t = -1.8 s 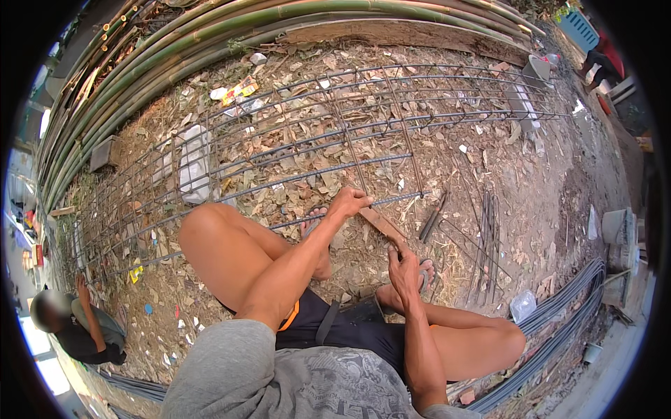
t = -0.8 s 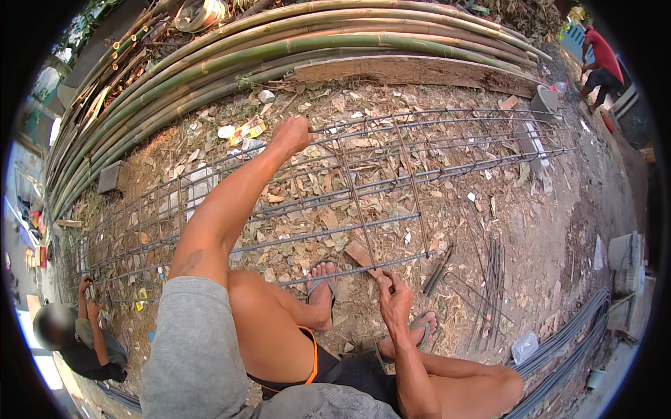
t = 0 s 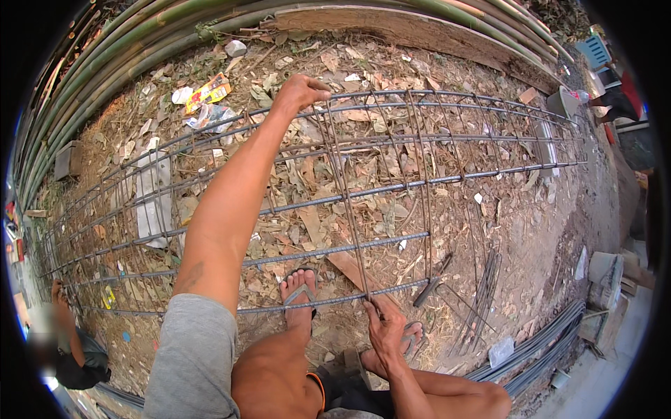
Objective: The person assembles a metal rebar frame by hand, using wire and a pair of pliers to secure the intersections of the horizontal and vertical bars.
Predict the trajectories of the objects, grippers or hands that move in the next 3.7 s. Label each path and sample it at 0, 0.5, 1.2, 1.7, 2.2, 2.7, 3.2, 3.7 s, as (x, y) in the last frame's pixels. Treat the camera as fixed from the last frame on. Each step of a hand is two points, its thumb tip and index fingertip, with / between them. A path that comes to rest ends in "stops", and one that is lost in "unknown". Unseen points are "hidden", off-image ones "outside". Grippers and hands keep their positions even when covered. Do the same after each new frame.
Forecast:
thin tie wire: hidden hidden hidden hidden hidden (366, 78) (334, 92) (335, 91)
right hand: (370, 307)/(373, 299) (372, 305)/(375, 297) (366, 299)/(371, 292) (362, 300)/(366, 295) (425, 249)/(424, 238) (377, 73)/(371, 76) (343, 91)/(342, 92) (345, 92)/(346, 93)

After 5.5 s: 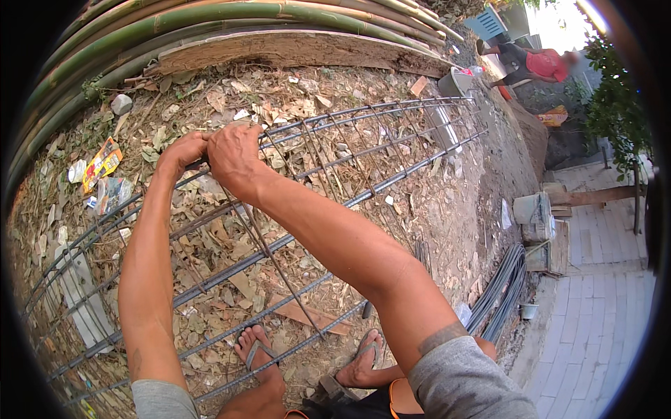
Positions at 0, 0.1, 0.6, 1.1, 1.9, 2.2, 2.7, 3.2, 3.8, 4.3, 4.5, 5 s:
long-handled metal pliers: (368, 307) (368, 307) (368, 307) (368, 307) (368, 307) (368, 307) (371, 285) (416, 245) (212, 126) (200, 145) (201, 145) (206, 145)
rectangular rebar stirrup: (265, 249) (258, 248) (267, 247) (268, 248) (265, 251) (257, 249) (256, 251) (272, 245) stops
thin tie wire: (208, 145) (200, 146) (215, 142) (219, 143) (215, 149) (214, 149) (214, 151) (228, 146) (231, 145) (225, 149) stops
left hand: (217, 146)/(224, 147) (208, 146)/(215, 147) (219, 142)/(222, 145) (222, 143)/(224, 144) (221, 150)/(223, 139) (210, 149)/(210, 139) (212, 151)/(211, 142) (225, 151)/(226, 142) (228, 152)/(228, 139) (227, 153)/(227, 140) (228, 153)/(229, 141) (243, 168)/(229, 146)
right hand: (220, 154)/(226, 144) (213, 154)/(219, 144) (220, 139)/(225, 132) (224, 142)/(227, 133) (223, 164)/(230, 157) (334, 118)/(329, 125) (360, 301)/(373, 295) (424, 259)/(426, 241) (311, 89)/(241, 100) (288, 92)/(243, 101) (284, 90)/(244, 100) (294, 91)/(251, 98)

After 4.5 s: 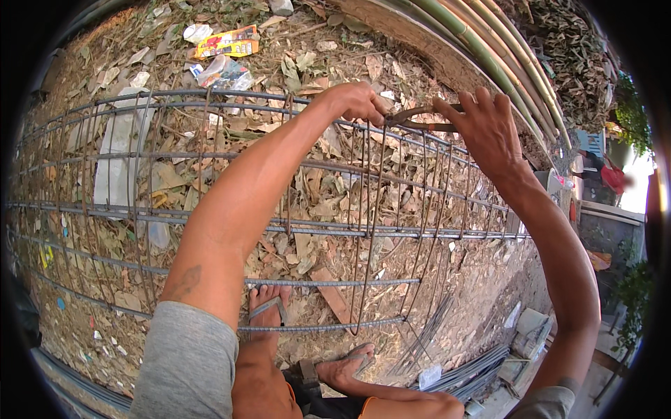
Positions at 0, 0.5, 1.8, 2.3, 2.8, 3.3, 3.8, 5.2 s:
left hand: (381, 126)/(382, 115) (389, 149)/(380, 120) stops
right hand: (469, 118)/(437, 99) (472, 123)/(439, 101) (462, 124)/(455, 97) (450, 128)/(459, 134) (460, 156)/(460, 133) (453, 143)/(468, 142) (470, 153)/(471, 134) (465, 145)/(461, 115)

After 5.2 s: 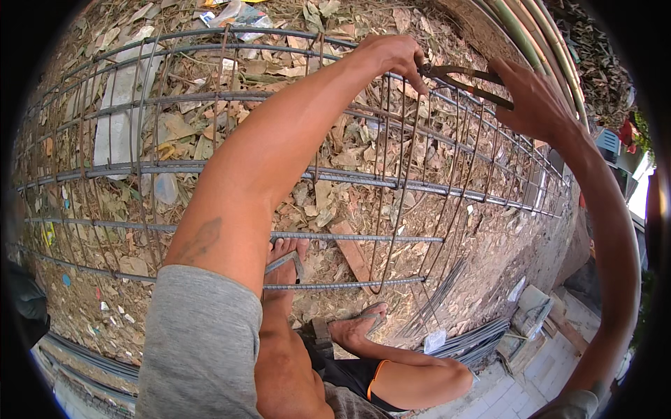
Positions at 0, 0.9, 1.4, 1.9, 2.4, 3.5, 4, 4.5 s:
long-handled metal pliers: (467, 81) (511, 178) (444, 318) (405, 366) (378, 347) (389, 282) stops
rectangular rebar stirrup: (393, 184) (400, 181) (378, 183) (378, 183) (378, 183) (373, 179) stops
left hand: (422, 95)/(415, 64) (426, 101)/(415, 71) (448, 155)/(430, 127) (399, 361)/(399, 345) (341, 305)/(339, 302) (368, 103)/(336, 136) (361, 69)/(360, 78) (361, 70)/(360, 75)
right hand: (501, 104)/(497, 74) (520, 200)/(512, 198) (434, 339)/(421, 328) (401, 370)/(384, 364) (370, 364)/(360, 334) (367, 231)/(343, 225) (365, 228)/(347, 216) (368, 237)/(348, 221)

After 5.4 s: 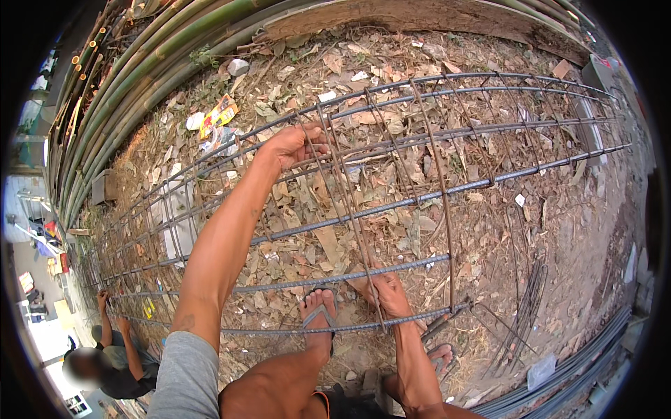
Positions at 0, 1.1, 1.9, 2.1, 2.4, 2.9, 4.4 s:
rectangular rebar stirrup: (350, 218) (342, 213) (348, 216) (355, 223) (343, 217) (357, 225) (346, 296)
thin tie wire: hidden hidden hidden (215, 153) (181, 358) (288, 376) (378, 357)
left hand: (320, 128)/(327, 127) (321, 128)/(322, 133) (263, 133)/(256, 133) (210, 155)/(223, 155) (163, 368)/(189, 342) (278, 383)/(302, 370) (371, 360)/(377, 350)
right hand: (371, 272)/(363, 261) (360, 266)/(355, 253) (394, 292)/(380, 291) (404, 304)/(389, 297) (378, 287)/(363, 289) (386, 288)/(372, 287) (396, 346)/(385, 337)

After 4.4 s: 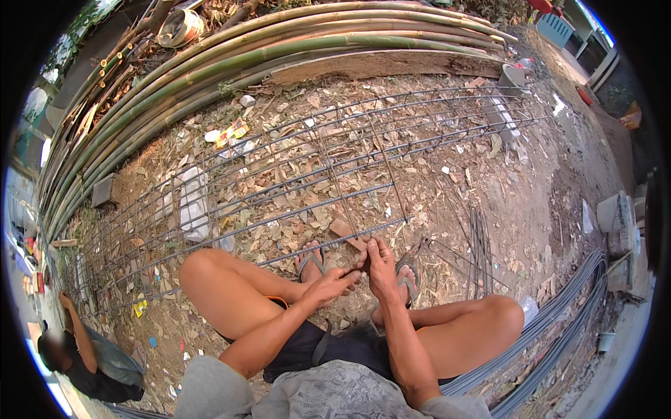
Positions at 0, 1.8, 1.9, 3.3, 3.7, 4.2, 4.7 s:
rectangular rebar stirrup: (335, 183) (330, 180) (327, 180) (330, 171) (329, 177) (330, 180) (335, 181)
thin tie wire: (363, 266) (361, 248) (359, 248) (348, 224) (349, 230) (351, 239) (355, 238)
left hand: (357, 273)/(361, 274) (357, 238)/(348, 235) (355, 237)/(346, 233) (354, 237)/(349, 236) stops
right hand: (372, 240)/(363, 240) (374, 250)/(374, 246) (373, 251)/(373, 246) (350, 210)/(352, 210) (354, 231)/(358, 224) (356, 238)/(353, 239) (354, 237)/(357, 245)

